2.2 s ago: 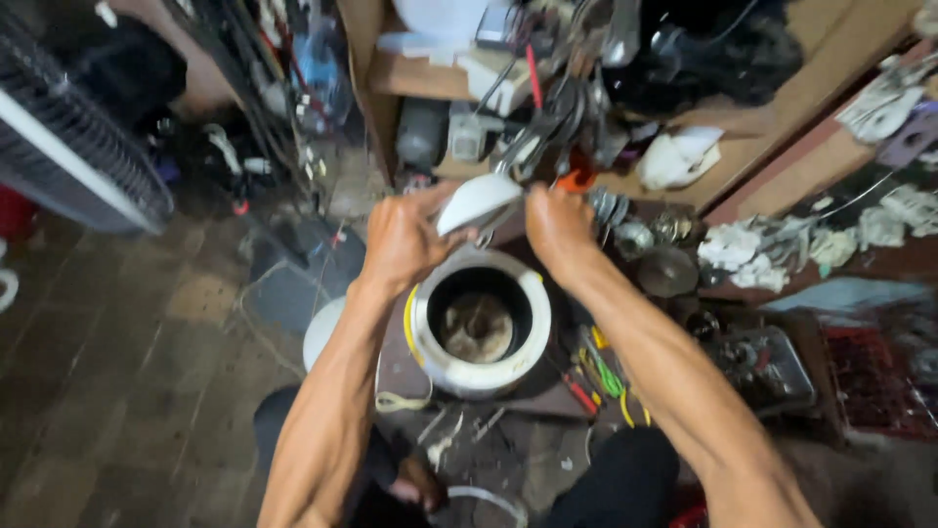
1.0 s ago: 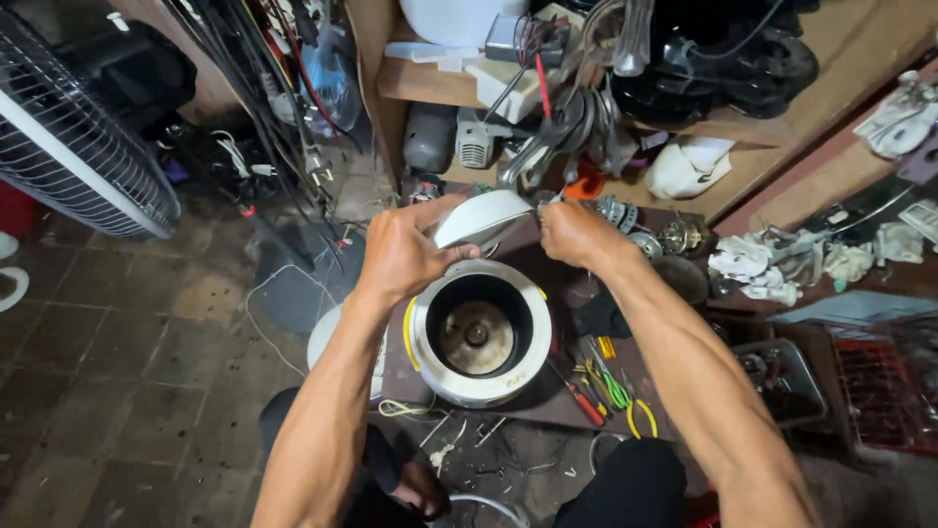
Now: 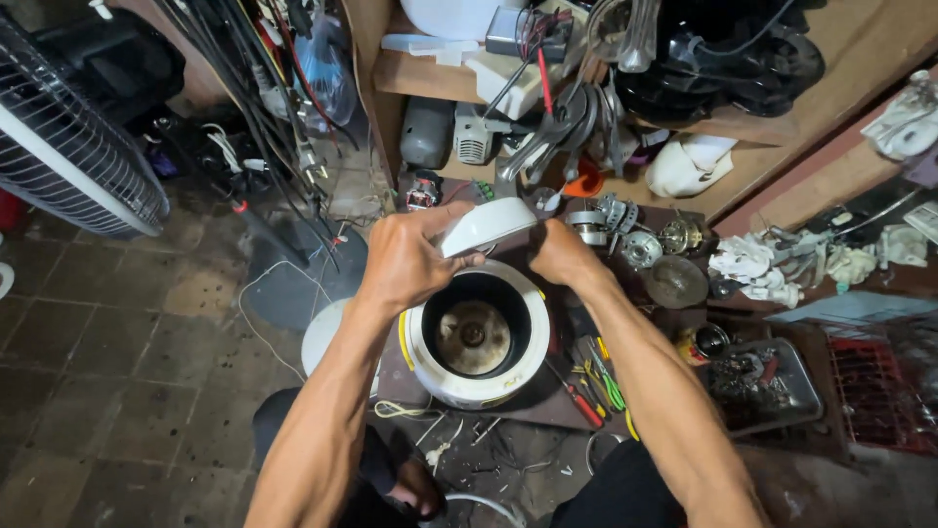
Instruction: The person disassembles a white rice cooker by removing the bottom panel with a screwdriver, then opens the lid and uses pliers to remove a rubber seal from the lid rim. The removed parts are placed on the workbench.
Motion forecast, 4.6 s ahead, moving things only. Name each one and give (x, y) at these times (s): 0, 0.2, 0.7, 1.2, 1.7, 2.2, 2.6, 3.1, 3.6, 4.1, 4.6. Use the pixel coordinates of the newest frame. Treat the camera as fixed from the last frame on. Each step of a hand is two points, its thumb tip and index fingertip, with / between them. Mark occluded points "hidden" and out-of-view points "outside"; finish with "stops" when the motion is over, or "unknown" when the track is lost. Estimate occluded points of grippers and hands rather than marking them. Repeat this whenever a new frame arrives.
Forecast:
white rice cooker with hinged lid: (475, 314) (475, 312) (475, 307) (473, 311) (473, 311) (473, 308) (474, 313) (470, 301) (470, 307) (473, 318) (470, 332)
left hand: (490, 260)/(478, 208) (483, 262)/(473, 206) (489, 259)/(477, 201) (471, 263)/(453, 188) (418, 277)/(415, 246) (413, 269)/(412, 244) (413, 274)/(413, 246) (412, 265)/(416, 232) (448, 242)/(437, 214) (449, 224)/(441, 196) (451, 229)/(438, 199)
right hand: (528, 254)/(526, 251) (533, 237)/(535, 242) (516, 234)/(518, 241) (515, 236)/(518, 244) (516, 238)/(520, 243) (509, 246)/(511, 246) (506, 249)/(513, 250) (493, 239)/(505, 240) (529, 273)/(533, 271) (516, 253)/(504, 218) (510, 243)/(504, 217)

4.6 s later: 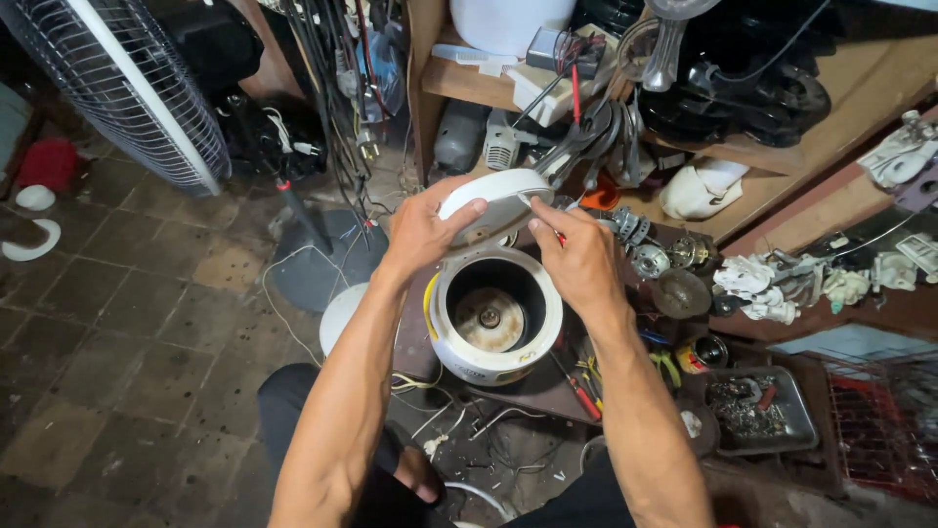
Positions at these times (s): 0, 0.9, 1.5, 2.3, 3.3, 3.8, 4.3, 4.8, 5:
red-handled screwdriver: (551, 226) (503, 213) (525, 207) (556, 199) hidden hidden hidden hidden hidden
left hand: (487, 201)/(477, 177) (482, 193)/(480, 188) (475, 188)/(482, 186) (436, 209)/(474, 204) (466, 259)/(452, 234) (469, 261)/(454, 240) stops
right hand: (536, 222)/(532, 199) (499, 220)/(504, 215) (508, 211)/(517, 230) (452, 245)/(530, 230) (440, 253)/(532, 236) (457, 250)/(539, 245) (457, 258)/(542, 249) (461, 247)/(539, 243) (464, 251)/(538, 243)

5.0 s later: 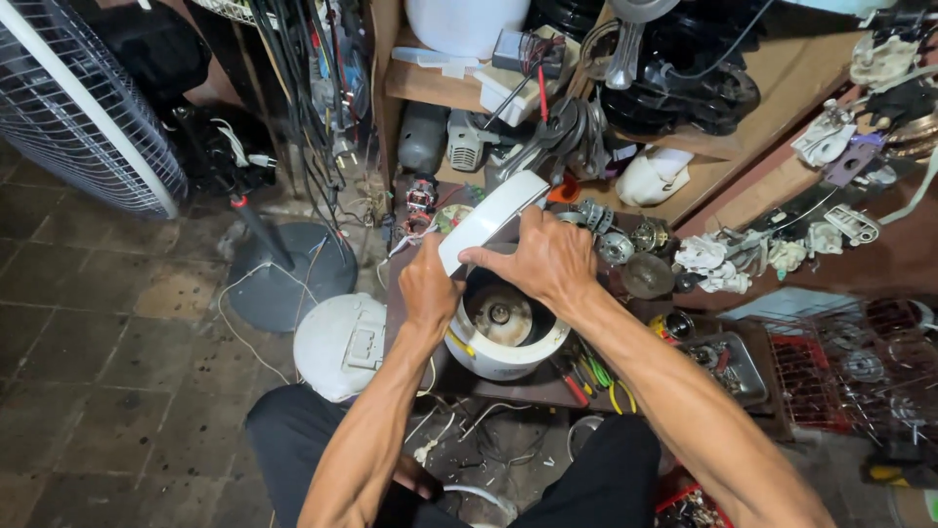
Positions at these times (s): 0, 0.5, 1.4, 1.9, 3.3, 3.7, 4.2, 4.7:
white rice cooker with hinged lid: (500, 299) (502, 298) (499, 304) (493, 312) (503, 296) (505, 302) (519, 300) (525, 303)
left hand: (455, 267)/(443, 250) (451, 267)/(441, 249) (457, 268)/(441, 247) (468, 287)/(460, 224) (537, 227)/(529, 186) (541, 225)/(528, 188) (550, 235)/(530, 198) (551, 226)/(530, 197)
right hand: (466, 256)/(534, 242) (466, 247)/(530, 240) (457, 274)/(513, 249) (490, 266)/(506, 273) (490, 270)/(482, 273) (489, 269)/(482, 278) (486, 283)/(494, 306) (478, 275)/(473, 286)

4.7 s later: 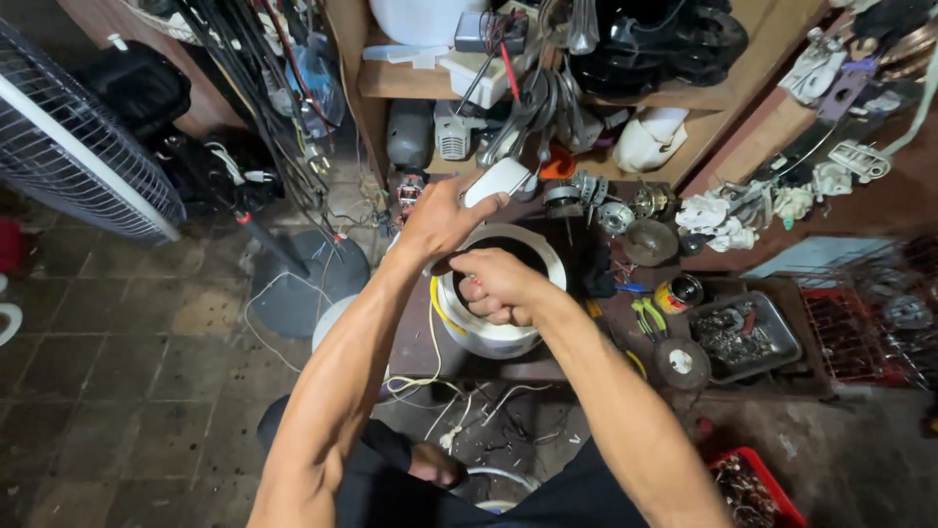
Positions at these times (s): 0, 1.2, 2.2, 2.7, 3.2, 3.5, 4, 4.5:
left hand: (509, 200)/(493, 175) (493, 242)/(478, 218) (494, 227)/(481, 216) (497, 217)/(483, 211) (509, 231)/(492, 222) (511, 229)/(493, 223) (503, 217)/(484, 213) (496, 209)/(477, 207)
right hand: (450, 258)/(449, 270) (467, 272)/(464, 295) (454, 269)/(463, 280) (445, 272)/(453, 290) (452, 280)/(450, 304) (446, 285)/(462, 298) (448, 303)/(450, 312) (438, 287)/(428, 297)

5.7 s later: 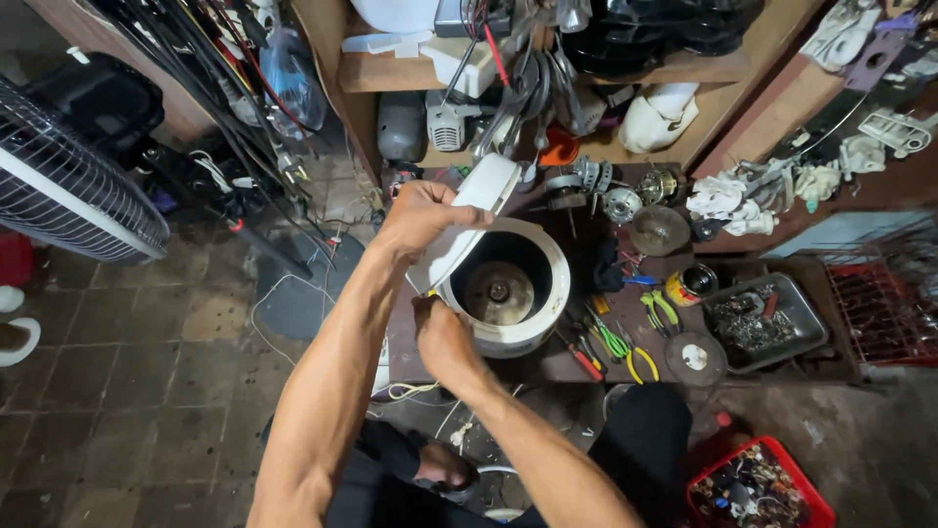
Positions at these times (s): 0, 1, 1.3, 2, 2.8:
red-handled screwdriver: (429, 295) (442, 305) (446, 308) (427, 298) (528, 182)
left hand: (481, 221)/(462, 218) (466, 201)/(444, 206) (465, 201)/(440, 205) (470, 202)/(450, 205) (476, 213)/(454, 210)
right hand: (424, 318)/(426, 325) (447, 335)/(450, 346) (440, 316)/(445, 331) (420, 298)/(411, 331) (508, 189)/(510, 193)

